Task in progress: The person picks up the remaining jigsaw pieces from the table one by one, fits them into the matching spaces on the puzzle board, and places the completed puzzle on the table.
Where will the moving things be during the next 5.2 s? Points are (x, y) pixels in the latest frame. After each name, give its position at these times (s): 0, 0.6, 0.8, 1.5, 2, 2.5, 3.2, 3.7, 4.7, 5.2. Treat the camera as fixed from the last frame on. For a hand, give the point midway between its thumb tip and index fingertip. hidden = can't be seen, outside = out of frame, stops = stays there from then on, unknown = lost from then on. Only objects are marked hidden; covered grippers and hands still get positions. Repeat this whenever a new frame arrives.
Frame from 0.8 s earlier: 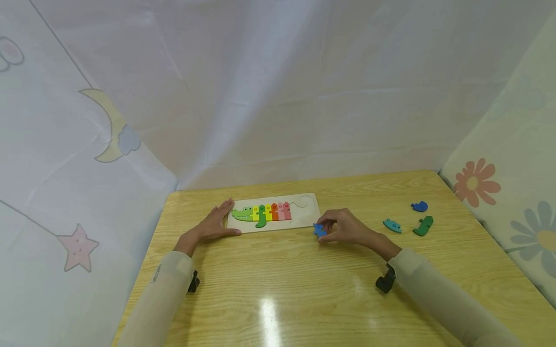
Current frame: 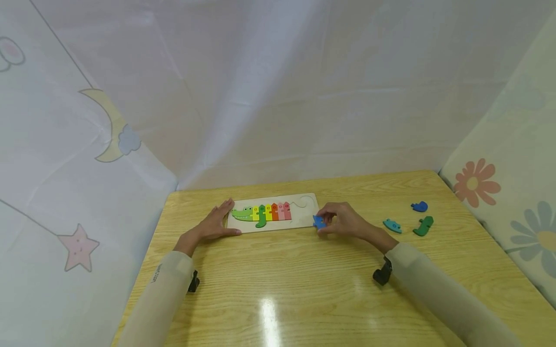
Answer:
blue jigsaw body piece: (320, 222) (316, 216) (315, 213) (311, 210) (307, 210) (305, 209) stops
right hand: (324, 227) (320, 221) (319, 219) (315, 215) (311, 214) (308, 214) (307, 214) (308, 213) (308, 212) (314, 210)

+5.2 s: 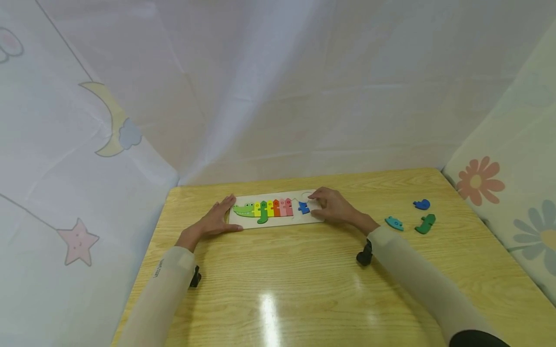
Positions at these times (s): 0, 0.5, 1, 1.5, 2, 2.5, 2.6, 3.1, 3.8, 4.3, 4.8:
right hand: (316, 207) (324, 206) (334, 207) (347, 209) (363, 211) (385, 213) (390, 214) (413, 218) (427, 224) stops

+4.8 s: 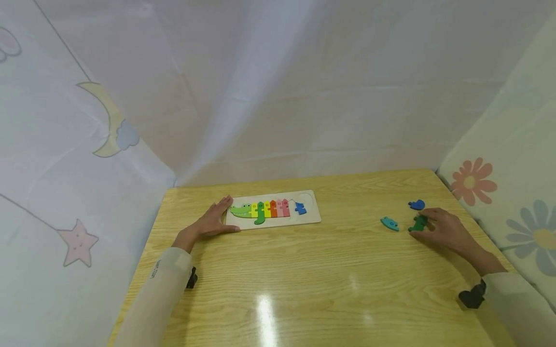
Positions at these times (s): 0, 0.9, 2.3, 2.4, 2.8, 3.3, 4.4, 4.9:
dark green jigsaw leg piece: (420, 224) (395, 214) (354, 211) (351, 210) (340, 210) (331, 209) (309, 210) (301, 209)
right hand: (422, 225) (400, 217) (358, 211) (355, 211) (344, 212) (334, 211) (311, 211) (302, 212)

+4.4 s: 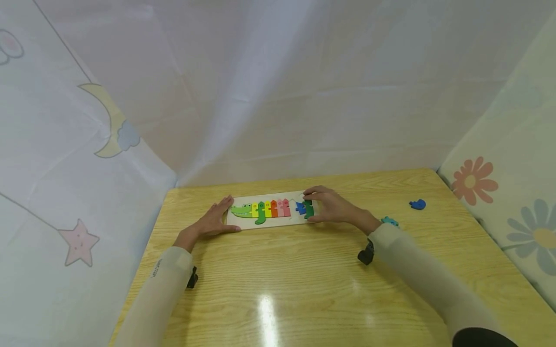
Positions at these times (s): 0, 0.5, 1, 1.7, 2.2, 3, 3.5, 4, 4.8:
dark green jigsaw leg piece: (309, 209) (301, 209) (296, 210) stops
right hand: (312, 211) (303, 212) (298, 212) (295, 213) (296, 213) (295, 213) (295, 213) (295, 212) (306, 209)

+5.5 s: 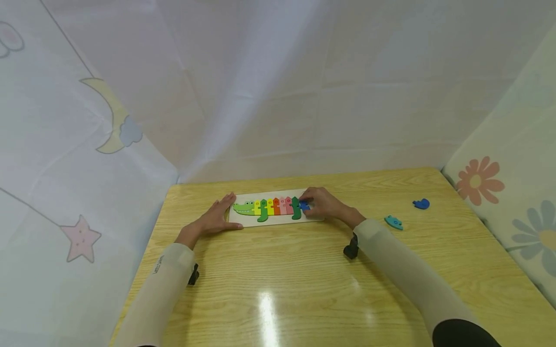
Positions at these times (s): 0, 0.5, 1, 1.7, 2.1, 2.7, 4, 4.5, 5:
right hand: (307, 208) (308, 208) (307, 206) (306, 208) (306, 208) (316, 205) (350, 209) (368, 211) (385, 217)

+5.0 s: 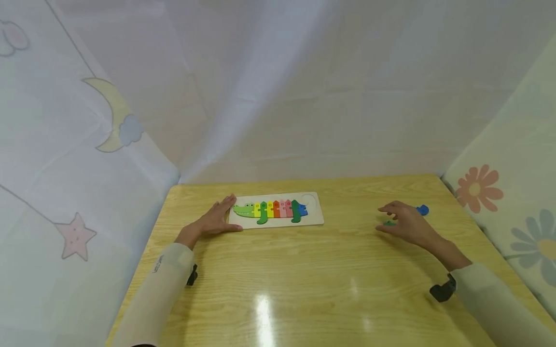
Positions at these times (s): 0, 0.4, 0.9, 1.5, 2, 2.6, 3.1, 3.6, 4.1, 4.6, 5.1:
turquoise jigsaw piece: (390, 224) (390, 224) (393, 227) (393, 227) (393, 227) (393, 226) (394, 226) (393, 225) (390, 224) (383, 219) (375, 214)
right hand: (385, 222) (394, 226) (400, 230) (401, 231) (401, 229) (397, 227) (397, 227) (396, 227) (395, 225) (387, 220) (379, 214)

